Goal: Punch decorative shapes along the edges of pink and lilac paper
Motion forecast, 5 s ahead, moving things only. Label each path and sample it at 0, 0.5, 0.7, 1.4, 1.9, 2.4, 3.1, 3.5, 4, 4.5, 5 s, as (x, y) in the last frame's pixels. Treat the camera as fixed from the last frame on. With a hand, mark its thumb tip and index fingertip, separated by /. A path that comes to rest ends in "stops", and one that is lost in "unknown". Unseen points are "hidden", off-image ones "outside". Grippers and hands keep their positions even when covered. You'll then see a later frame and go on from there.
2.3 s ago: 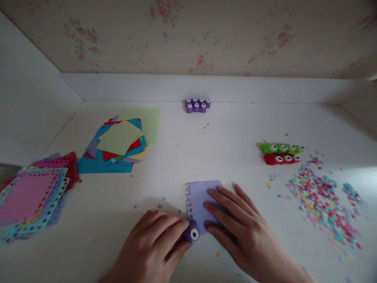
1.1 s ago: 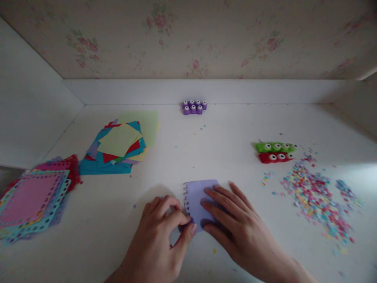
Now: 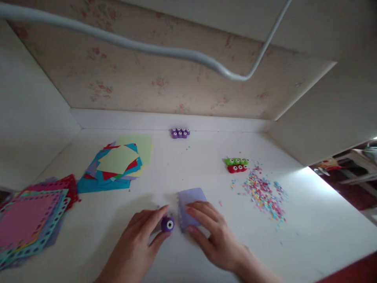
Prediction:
lilac paper square: (193, 208) (192, 208) (192, 208) (192, 208) (192, 208) (192, 208) (196, 208) (197, 215) (194, 215) stops
purple craft punch: (168, 224) (209, 189) (246, 152) (244, 154) stops
purple craft punch: (184, 135) (184, 135) (184, 135) (184, 135) (185, 136) (164, 213) (171, 216) (168, 214) stops
left hand: (167, 227)/(168, 208) (172, 237)/(169, 213) (169, 234)/(170, 217) (165, 228)/(172, 223) (149, 215)/(158, 207) (165, 221)/(163, 203) (170, 222)/(173, 211) (167, 220)/(168, 209) stops
right hand: (192, 226)/(183, 210) (219, 188)/(213, 185) (248, 151)/(248, 150) (222, 142)/(221, 141) (184, 138)/(184, 135) (171, 220)/(162, 208) (199, 207)/(194, 190) (205, 198)/(199, 189) (203, 201)/(194, 201) (204, 203)/(195, 202) (205, 205)/(194, 205)

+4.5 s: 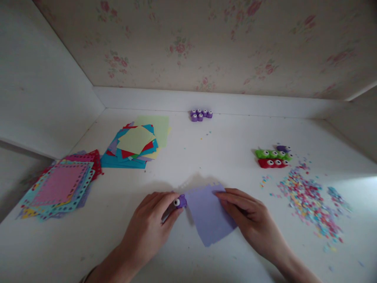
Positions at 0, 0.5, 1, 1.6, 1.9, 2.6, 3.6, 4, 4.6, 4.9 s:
lilac paper square: (210, 213) (211, 215) (211, 220) (212, 216) (212, 217) (212, 219) (210, 219) (207, 222) (199, 221) (199, 221)
right hand: (225, 200)/(213, 196) (226, 203)/(212, 199) (222, 206)/(211, 206) (225, 203)/(214, 203) (224, 202)/(213, 202) (224, 204)/(213, 205) (222, 205)/(213, 207) (216, 209)/(208, 209) (211, 221)/(199, 207) (212, 224)/(201, 209)

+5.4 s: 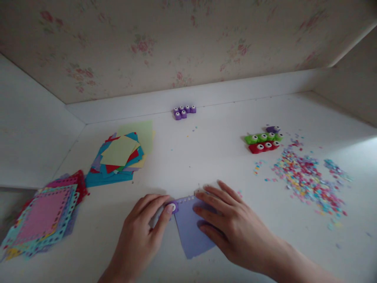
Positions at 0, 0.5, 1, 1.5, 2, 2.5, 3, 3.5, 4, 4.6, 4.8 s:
lilac paper square: (196, 225) (196, 225) (196, 225) (196, 225) (196, 225) (194, 228) (188, 215) (178, 217) stops
purple craft punch: (173, 208) (175, 207) (173, 210) (153, 203) (183, 242) (302, 191) (304, 139) (272, 126) (262, 129) stops
left hand: (169, 207)/(171, 199) (172, 205)/(175, 206) (174, 201)/(174, 212) (156, 206)/(157, 195) (183, 240)/(183, 215) (185, 260)/(190, 254) (186, 245)/(192, 233) (180, 237)/(187, 228) (178, 237)/(187, 231) (175, 232)/(183, 223) (178, 232)/(186, 224)

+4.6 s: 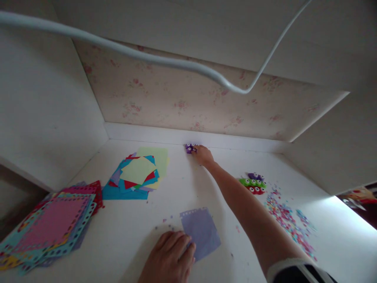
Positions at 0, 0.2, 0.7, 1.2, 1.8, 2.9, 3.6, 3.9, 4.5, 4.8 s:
lilac paper square: (200, 232) (200, 232) (200, 232) (212, 231) (212, 235) (212, 239) (204, 249) (201, 251) stops
purple craft punch: (194, 150) (197, 155) (183, 223) (185, 226) (187, 228) (187, 228) (189, 229) stops
left hand: (191, 253)/(196, 247) (193, 255)/(198, 249) (178, 236)/(180, 216) (182, 233)/(185, 221) (184, 233)/(187, 223) (184, 232)/(186, 223) (186, 236)/(189, 224) stops
right hand: (193, 152)/(193, 150) (197, 156)/(195, 154) (193, 230)/(185, 210) (214, 225)/(212, 212) (214, 224)/(211, 208) (212, 227)/(209, 211) (208, 244)/(201, 229) (208, 242)/(200, 229) stops

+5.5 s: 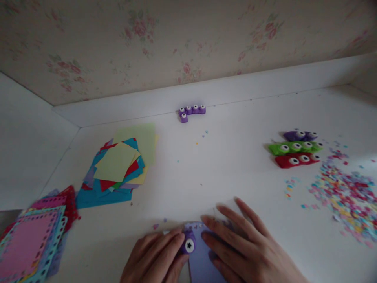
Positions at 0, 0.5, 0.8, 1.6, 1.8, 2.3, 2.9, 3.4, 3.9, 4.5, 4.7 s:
purple craft punch: (188, 243) (188, 243) (188, 244) (191, 255) outside (148, 273) hidden (324, 139) (297, 142) (299, 147) (299, 147)
left hand: (179, 250)/(182, 237) (181, 249)/(184, 236) (182, 253)/(184, 236) (185, 236)/(186, 249) (188, 245)/(190, 255) (155, 255)/(159, 236) outside/(196, 269) outside/(189, 264) (170, 282)/(190, 272) outside (194, 282)/(205, 278)
right hand: (218, 254)/(204, 239) (220, 256)/(202, 241) (220, 255)/(202, 240) (221, 269)/(203, 247) (221, 276)/(203, 252) (220, 273)/(200, 249) outside (300, 130)/(292, 130) (289, 134)/(283, 137) (181, 125)/(182, 113) (176, 124)/(175, 120)

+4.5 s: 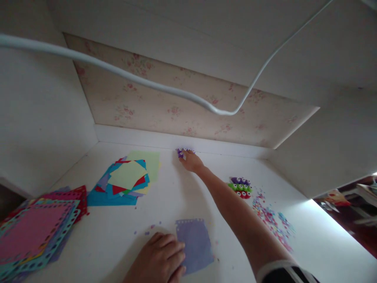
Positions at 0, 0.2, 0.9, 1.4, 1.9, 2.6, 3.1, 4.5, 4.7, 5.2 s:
lilac paper square: (195, 244) (195, 244) (195, 244) (205, 228) (202, 236) (202, 238) (202, 238) (193, 247) stops
purple craft punch: (181, 155) (180, 155) (174, 218) (172, 225) (176, 230) (177, 231) (178, 232) (180, 237) stops
left hand: (182, 263)/(188, 260) (180, 259)/(187, 254) (171, 227)/(171, 207) (171, 229)/(173, 218) (175, 232)/(177, 220) (175, 232)/(180, 223) (176, 231)/(181, 223) (177, 240)/(182, 230) (176, 240)/(181, 232) (175, 237)/(181, 234)
right hand: (181, 158)/(182, 152) (178, 157)/(177, 154) (193, 227)/(190, 202) (208, 222)/(207, 215) (204, 226)/(203, 214) (203, 227)/(202, 215) (204, 226)/(202, 215) (200, 246)/(189, 230) stops

